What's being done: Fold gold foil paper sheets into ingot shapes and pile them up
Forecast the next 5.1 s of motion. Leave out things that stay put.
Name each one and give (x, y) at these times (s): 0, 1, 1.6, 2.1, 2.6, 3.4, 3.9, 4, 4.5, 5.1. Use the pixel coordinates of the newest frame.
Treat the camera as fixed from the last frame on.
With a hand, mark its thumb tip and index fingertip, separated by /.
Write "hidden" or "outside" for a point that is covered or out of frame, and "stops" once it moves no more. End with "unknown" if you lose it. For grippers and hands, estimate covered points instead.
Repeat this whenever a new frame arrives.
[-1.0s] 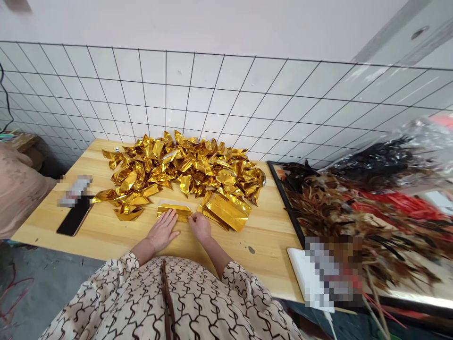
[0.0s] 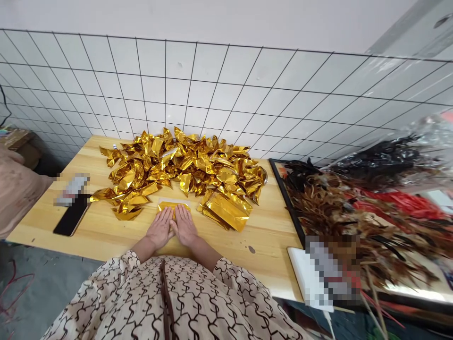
left hand: (173, 227)/(173, 211) (170, 223)/(173, 210) (168, 224)/(170, 208) (169, 223)/(167, 207) (174, 224)/(174, 209) (169, 224)/(171, 209) (162, 213)/(165, 209) (161, 212)/(164, 207) (160, 213)/(165, 199) (160, 213)/(167, 205)
right hand: (169, 220)/(173, 206) (171, 221)/(176, 207) (164, 222)/(169, 207) (175, 221)/(179, 208) (176, 221)/(179, 207) (177, 220)/(179, 207) (185, 214)/(182, 206) (186, 214)/(183, 205) stops

